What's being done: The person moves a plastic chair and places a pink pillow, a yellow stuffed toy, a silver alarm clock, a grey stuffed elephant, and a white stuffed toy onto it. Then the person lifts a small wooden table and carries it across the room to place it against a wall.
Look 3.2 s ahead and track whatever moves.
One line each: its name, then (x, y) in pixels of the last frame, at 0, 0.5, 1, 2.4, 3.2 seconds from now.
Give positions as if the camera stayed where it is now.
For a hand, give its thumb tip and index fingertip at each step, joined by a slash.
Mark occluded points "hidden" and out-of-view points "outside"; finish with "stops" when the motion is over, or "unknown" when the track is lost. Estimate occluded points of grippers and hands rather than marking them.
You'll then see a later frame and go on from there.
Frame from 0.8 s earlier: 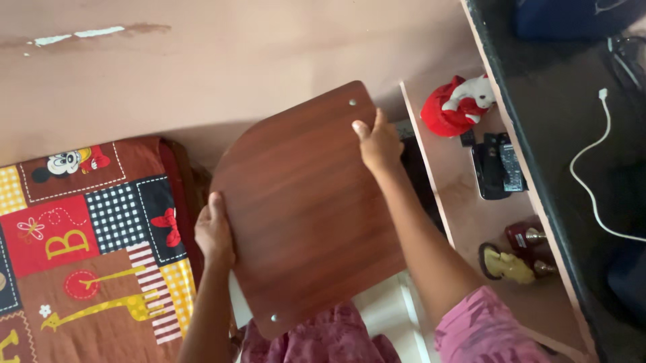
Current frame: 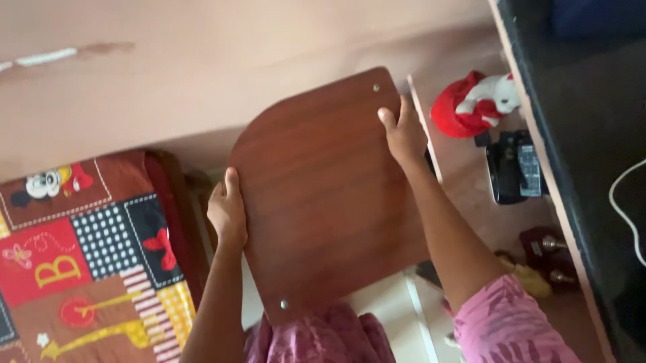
small reddish-brown wooden table: (325, 194) (333, 198) (331, 207) (372, 152) (371, 138)
left hand: (233, 172)/(239, 188) (257, 147)/(237, 132) (262, 136)/(242, 142) (293, 194)/(306, 199) (364, 243)/(360, 201)
right hand: (383, 113)/(404, 97) (421, 193)/(464, 185) (398, 243)/(399, 240) (430, 76)/(440, 83) (414, 224)/(405, 185)

